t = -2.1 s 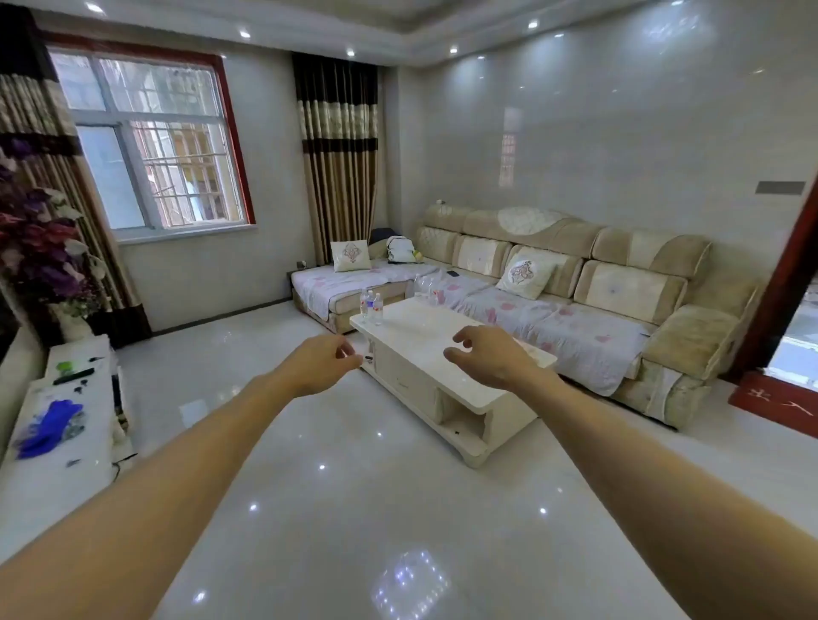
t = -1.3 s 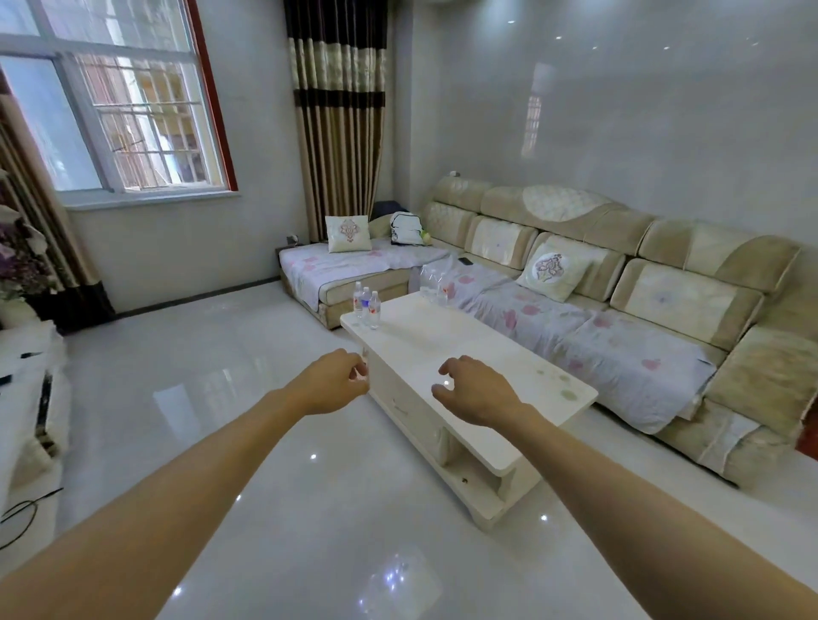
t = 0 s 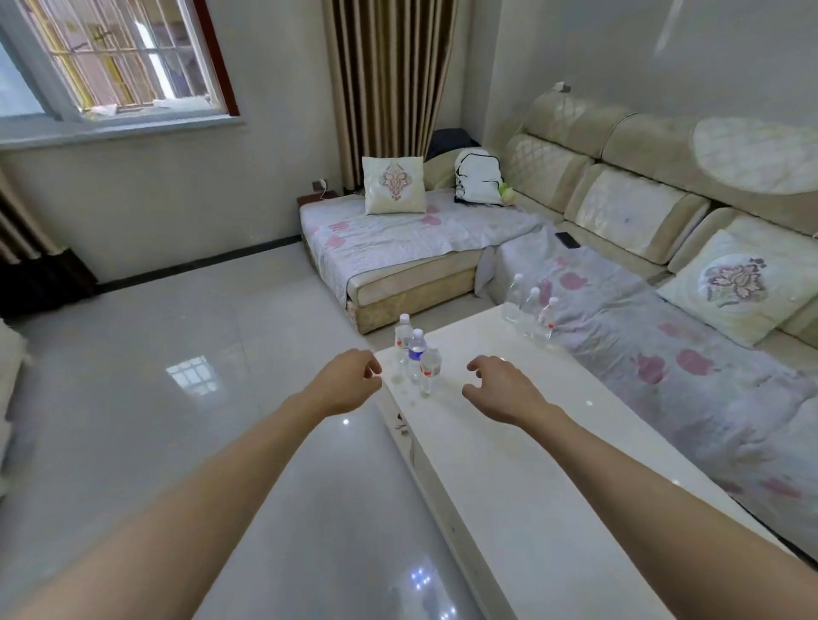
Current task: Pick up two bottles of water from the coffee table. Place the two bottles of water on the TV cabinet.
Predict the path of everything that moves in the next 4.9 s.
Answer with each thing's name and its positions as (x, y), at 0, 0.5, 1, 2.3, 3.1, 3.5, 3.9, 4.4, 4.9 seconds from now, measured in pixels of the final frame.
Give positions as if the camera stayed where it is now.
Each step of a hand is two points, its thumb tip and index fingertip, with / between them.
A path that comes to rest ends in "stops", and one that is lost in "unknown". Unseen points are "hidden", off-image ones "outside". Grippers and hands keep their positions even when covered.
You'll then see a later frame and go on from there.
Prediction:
water bottle with blue label: (417, 354) (417, 354) (417, 354) (432, 332) (455, 393) outside outside hidden hidden
water bottle with red label: (429, 369) (429, 369) (429, 369) (444, 350) (434, 432) outside outside hidden hidden
left hand: (379, 375)/(377, 370) (378, 303)/(378, 304) (395, 304)/(397, 307) (424, 312)/(431, 308) (437, 373)/(461, 369) outside unknown
right hand: (467, 385)/(473, 367) (429, 314)/(440, 308) (420, 320)/(429, 321) (437, 326)/(445, 324) (423, 397)/(449, 401) outside unknown

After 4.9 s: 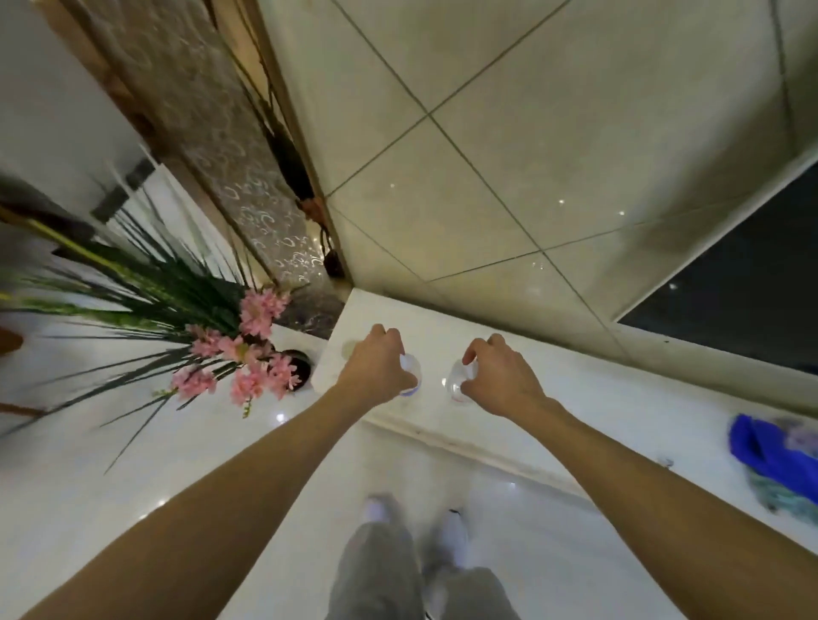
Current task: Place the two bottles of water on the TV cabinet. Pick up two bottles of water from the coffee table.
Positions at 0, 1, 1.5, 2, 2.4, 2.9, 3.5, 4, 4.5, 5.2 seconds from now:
water bottle with blue label: (408, 375) (447, 314) hidden hidden hidden hidden hidden hidden hidden hidden
water bottle with red label: (461, 381) (462, 318) hidden hidden hidden hidden hidden hidden hidden hidden
left hand: (414, 377)/(398, 353) (445, 301)/(450, 288) (492, 282)/(495, 274) (638, 365)/(636, 361) outside unknown
right hand: (464, 383)/(470, 361) (459, 306)/(467, 296) (505, 290)/(514, 291) (676, 429)/(687, 430) outside unknown

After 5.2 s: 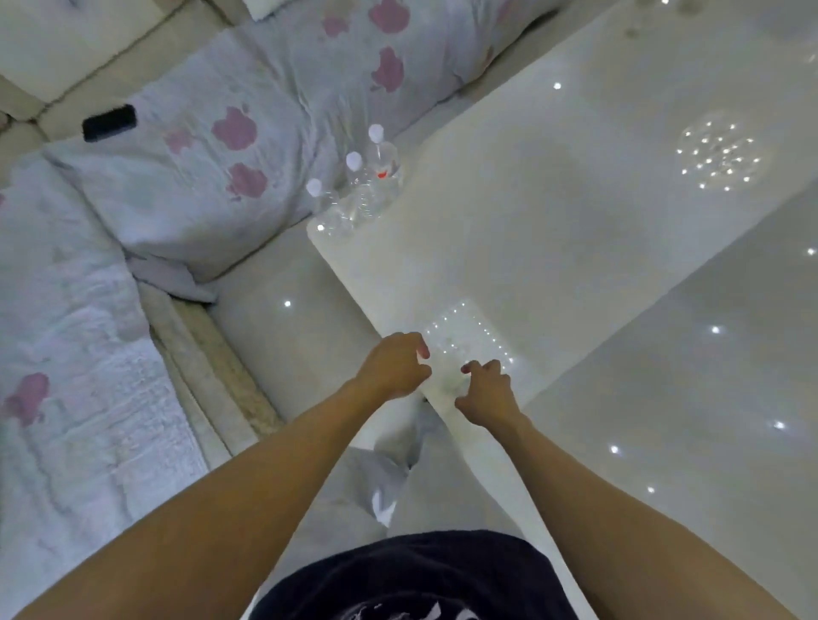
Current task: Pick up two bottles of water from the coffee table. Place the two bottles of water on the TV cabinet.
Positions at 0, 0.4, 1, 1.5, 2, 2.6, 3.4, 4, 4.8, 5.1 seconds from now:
water bottle with red label: (460, 382) (462, 387) (400, 280) (362, 243) (389, 264) (597, 556) outside outside outside outside
clear unlabeled water bottle: (329, 210) (329, 210) (333, 204) (350, 219) (372, 244) (570, 407) outside outside outside outside
left hand: (423, 366)/(424, 353) (438, 346)/(442, 337) (285, 199)/(295, 173) (310, 196)/(324, 188) (326, 216)/(335, 203) (595, 490)/(633, 477) outside outside outside outside
right hand: (463, 397)/(468, 370) (474, 397)/(474, 383) (394, 277)/(400, 263) (356, 235)/(364, 223) (386, 259)/(397, 246) (632, 603)/(657, 582) outside outside outside outside

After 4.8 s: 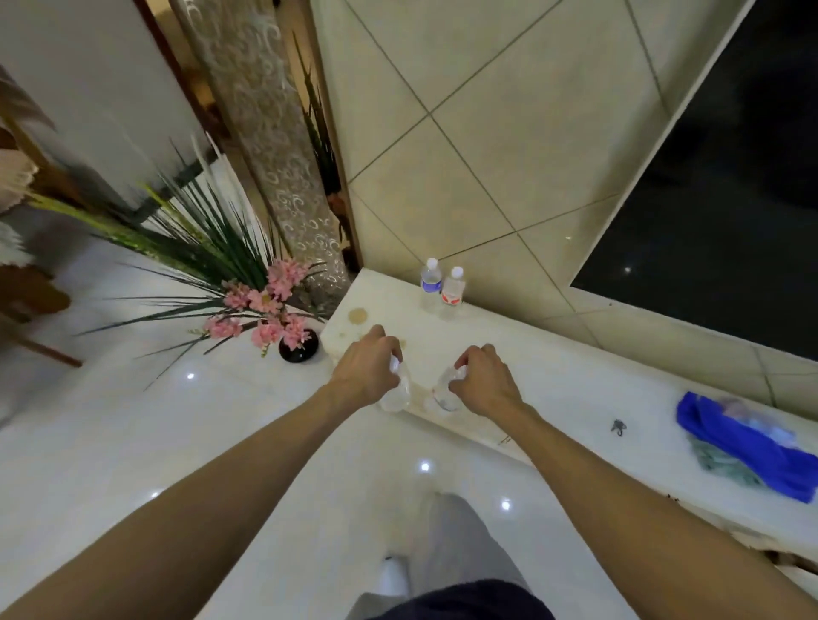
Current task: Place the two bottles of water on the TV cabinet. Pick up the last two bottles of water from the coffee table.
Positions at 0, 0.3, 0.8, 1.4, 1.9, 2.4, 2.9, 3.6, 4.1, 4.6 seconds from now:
water bottle with red label: (449, 389) (438, 344) (445, 322) (441, 324) (443, 311) (441, 302) (440, 293) stops
clear unlabeled water bottle: (395, 387) (399, 263) (416, 236) (419, 239) (418, 227) hidden hidden hidden hidden hidden
left hand: (396, 375)/(397, 358) (399, 303)/(401, 292) (414, 282)/(418, 275) (423, 276)/(426, 273) (420, 268)/(429, 262) (498, 271)/(506, 268) (669, 597)/(687, 587) unknown
right hand: (455, 381)/(460, 370) (437, 317)/(444, 310) (437, 288)/(443, 283) (434, 285)/(442, 283) (441, 274)/(447, 272) (510, 287)/(526, 289) outside unknown

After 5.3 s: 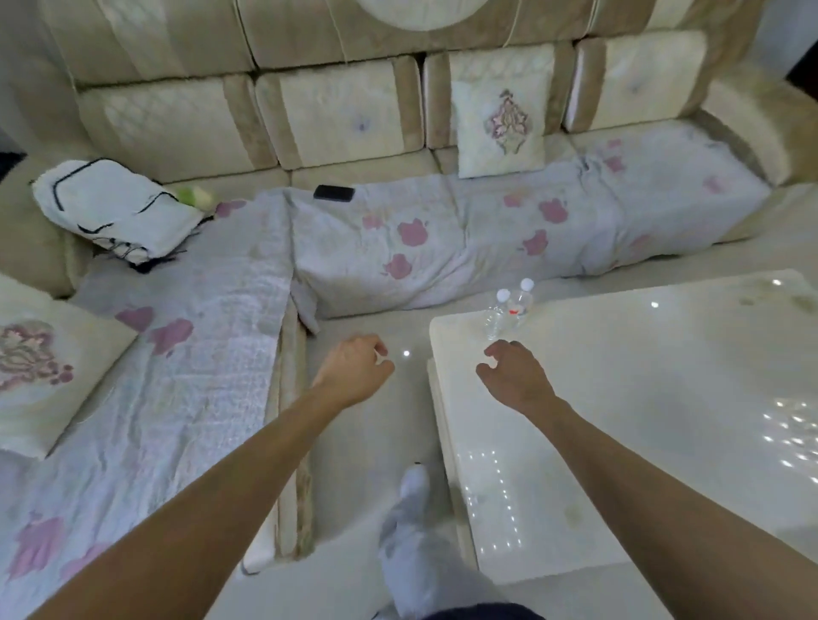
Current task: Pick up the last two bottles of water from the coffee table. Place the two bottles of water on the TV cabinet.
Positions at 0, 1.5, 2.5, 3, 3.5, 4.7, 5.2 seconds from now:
clear unlabeled water bottle: (497, 316) (510, 302) (655, 551) outside outside hidden hidden
water bottle with red label: (519, 304) (526, 303) outside outside hidden hidden hidden
left hand: (389, 360)/(384, 352) (509, 280)/(515, 278) (676, 548)/(707, 559) outside unknown
right hand: (481, 365)/(486, 353) (538, 292)/(542, 287) outside outside unknown

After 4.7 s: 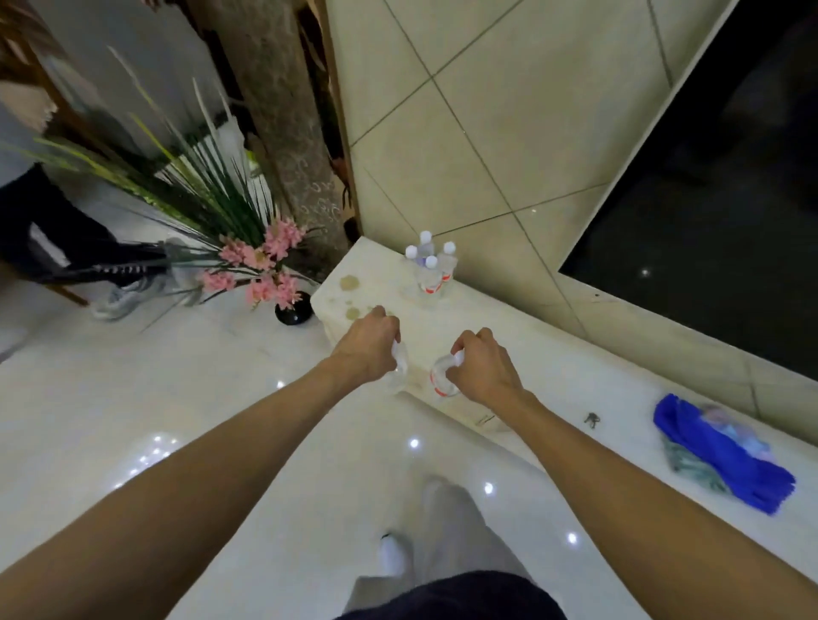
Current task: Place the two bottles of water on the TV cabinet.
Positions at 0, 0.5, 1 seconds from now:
clear unlabeled water bottle: (396, 367) (394, 271) (394, 267)
water bottle with red label: (446, 375) (416, 282) (412, 274)
left hand: (388, 359)/(393, 337) (386, 271)/(391, 260) (390, 266)/(398, 260)
right hand: (451, 367)/(457, 354) (416, 283)/(424, 276) (408, 271)/(416, 268)

